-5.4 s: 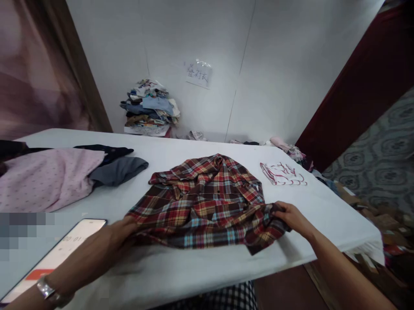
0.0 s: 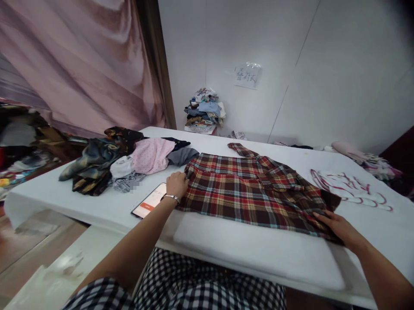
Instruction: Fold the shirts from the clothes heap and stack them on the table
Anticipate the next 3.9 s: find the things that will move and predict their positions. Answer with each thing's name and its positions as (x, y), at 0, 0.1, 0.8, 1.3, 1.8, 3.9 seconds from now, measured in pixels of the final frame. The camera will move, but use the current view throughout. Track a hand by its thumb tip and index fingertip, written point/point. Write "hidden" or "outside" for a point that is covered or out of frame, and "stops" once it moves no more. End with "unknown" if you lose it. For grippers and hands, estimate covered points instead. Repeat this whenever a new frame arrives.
red and brown plaid shirt: (249, 191) (249, 189) (242, 193) (239, 197) (242, 200) (230, 196)
left hand: (188, 180)/(186, 179) (188, 179)/(187, 178) (182, 181)/(178, 183) unknown

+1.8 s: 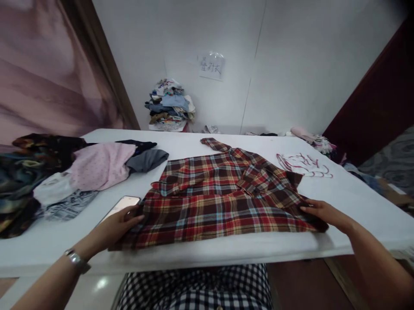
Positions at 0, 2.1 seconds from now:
red and brown plaid shirt: (219, 197) (207, 195)
right hand: (300, 208)/(296, 206) (261, 183)/(258, 178)

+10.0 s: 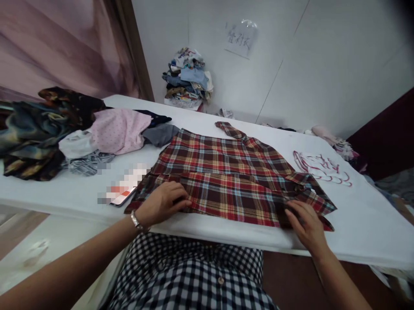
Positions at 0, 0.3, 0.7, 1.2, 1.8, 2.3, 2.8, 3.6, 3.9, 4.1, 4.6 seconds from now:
red and brown plaid shirt: (228, 177) (230, 176) (229, 179) (226, 181) (226, 178) (226, 178) (226, 178) (222, 176) (220, 175) (220, 179) (226, 171)
left hand: (188, 199)/(187, 197) (190, 199)/(189, 201) (188, 190)/(191, 190) (188, 215)/(188, 211) (179, 211)/(186, 209) (182, 204)/(187, 194) (202, 167)/(203, 157) (207, 164)/(205, 156) (207, 164)/(204, 156) (207, 164)/(204, 156) (206, 160)/(204, 155)
right hand: (286, 213)/(284, 204) (277, 218)/(271, 213) (283, 207)/(277, 201) (280, 223)/(274, 211) (294, 230)/(290, 219) (297, 226)/(294, 212) (279, 183)/(275, 178) (239, 140)/(239, 141) (232, 141)/(233, 142) (222, 137)/(226, 139) (269, 112)/(267, 113)

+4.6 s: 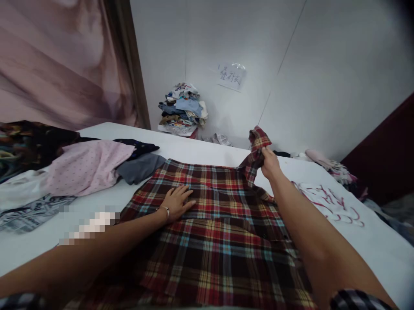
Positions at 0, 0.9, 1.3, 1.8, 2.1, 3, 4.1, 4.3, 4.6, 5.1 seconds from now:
red and brown plaid shirt: (212, 226) (204, 244) (197, 259) (192, 263) (186, 271) (197, 260) (208, 252) (206, 252) (205, 254) (212, 255)
left hand: (193, 199)/(192, 191) (168, 203)/(170, 208) (155, 215)/(163, 219) (148, 223)/(158, 225) (143, 228)/(155, 229) (205, 272)/(213, 239) unknown
right hand: (262, 146)/(259, 146) (307, 194)/(298, 192) (319, 230)/(313, 226) (322, 266)/(319, 256) (331, 305)/(327, 291) outside (302, 228)/(294, 222) (302, 226)/(296, 220) (295, 216)/(291, 208) (293, 218)/(290, 210)

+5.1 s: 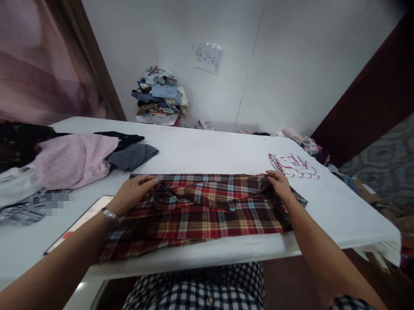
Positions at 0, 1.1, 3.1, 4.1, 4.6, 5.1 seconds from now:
red and brown plaid shirt: (207, 208) (207, 207) (199, 204) (216, 201) (226, 199) (233, 200)
left hand: (157, 180)/(155, 182) (151, 197)/(155, 194) (154, 181)/(151, 179) unknown
right hand: (267, 177)/(265, 173) (267, 180)/(265, 176) (277, 182)/(282, 180) (236, 191)/(235, 179) (224, 203)/(223, 190) (232, 195)/(229, 187)

